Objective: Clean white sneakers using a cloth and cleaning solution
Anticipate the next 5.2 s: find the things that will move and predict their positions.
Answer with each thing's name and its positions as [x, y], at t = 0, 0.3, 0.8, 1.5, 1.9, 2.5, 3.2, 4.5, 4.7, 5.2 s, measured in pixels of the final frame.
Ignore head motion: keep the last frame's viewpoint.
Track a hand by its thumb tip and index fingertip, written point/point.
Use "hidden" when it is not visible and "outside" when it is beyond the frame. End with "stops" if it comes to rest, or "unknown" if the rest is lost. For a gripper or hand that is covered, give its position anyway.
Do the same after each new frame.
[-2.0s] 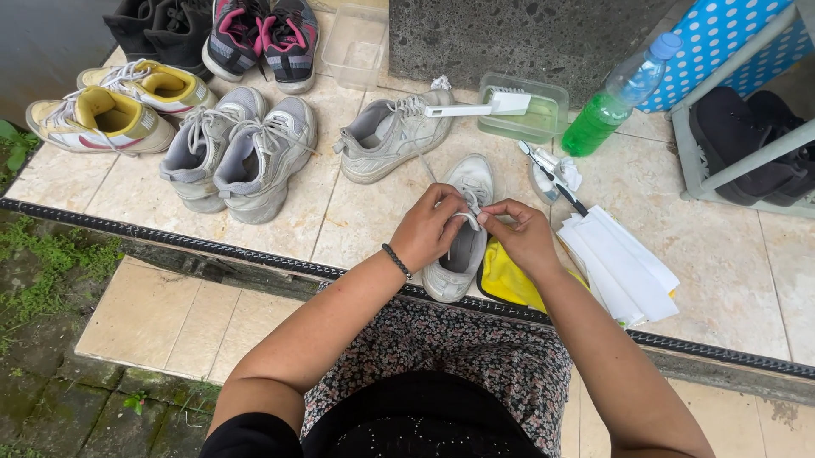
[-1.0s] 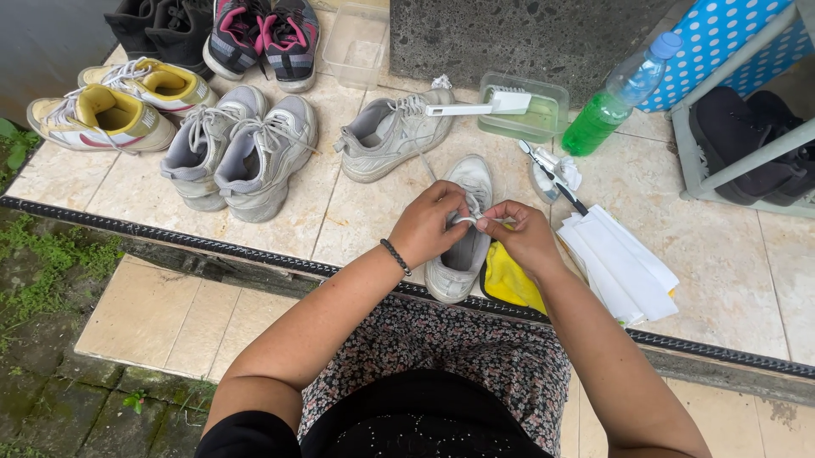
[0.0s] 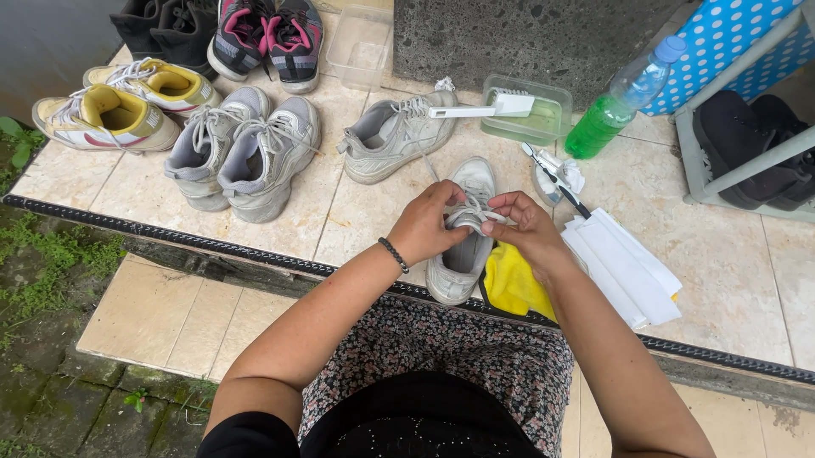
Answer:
white lace-up sneaker: [463, 232] [464, 232] [467, 233] [468, 226] [468, 226] [466, 228] [464, 234] [467, 217] [470, 210] [474, 207]
left hand: [466, 229]/[460, 200] [466, 231]/[463, 197] [468, 234]/[468, 204] [474, 203]/[474, 198] [477, 189]/[478, 184] [465, 197]/[461, 191] [458, 207]/[459, 202] [455, 195]/[452, 195] [459, 203]/[464, 191] [472, 224]/[470, 223]
right hand: [486, 226]/[492, 203] [501, 218]/[519, 208] [481, 209]/[487, 201] [484, 240]/[490, 231] [496, 219]/[500, 212] [500, 212]/[496, 204] [493, 225]/[494, 209] [508, 222]/[506, 225] [503, 225]/[506, 218] [476, 243]/[489, 210]

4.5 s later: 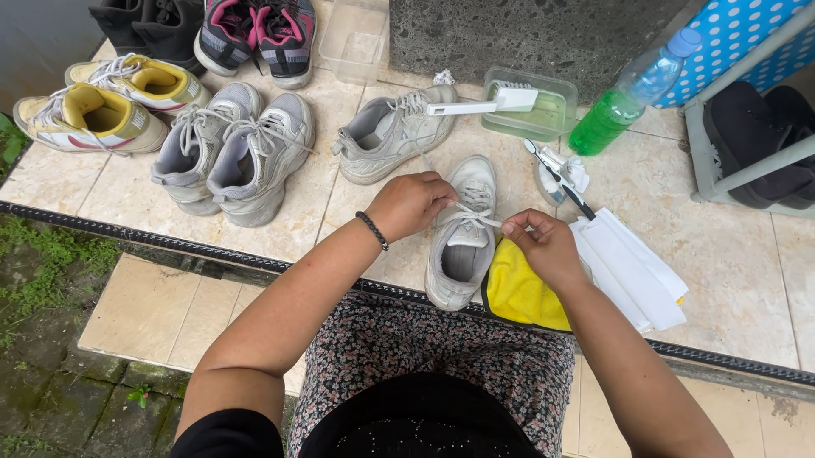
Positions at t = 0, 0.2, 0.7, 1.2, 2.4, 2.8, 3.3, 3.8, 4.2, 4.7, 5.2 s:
yellow and grey cloth: [521, 290] [521, 290] [521, 290] [531, 277] [523, 250] [522, 223] [564, 117] [550, 152] [463, 207] [453, 156] [450, 178]
left hand: [453, 201]/[450, 200] [457, 211]/[462, 197] [471, 231]/[468, 230] [460, 228]/[462, 222] [505, 237]/[475, 179] [529, 179]/[513, 169] [421, 87]/[446, 49] [421, 89]/[438, 94] [432, 183]/[420, 157] [463, 232]/[457, 213] [461, 228]/[465, 220]
right hand: [508, 227]/[506, 229] [503, 230]/[505, 222] [474, 250]/[488, 215] [529, 210]/[530, 212] [556, 202]/[537, 197] [513, 218]/[519, 189] [664, 135]/[662, 128] [643, 150]/[637, 135] [470, 223]/[469, 207] [461, 193]/[461, 175] [465, 188]/[462, 167]

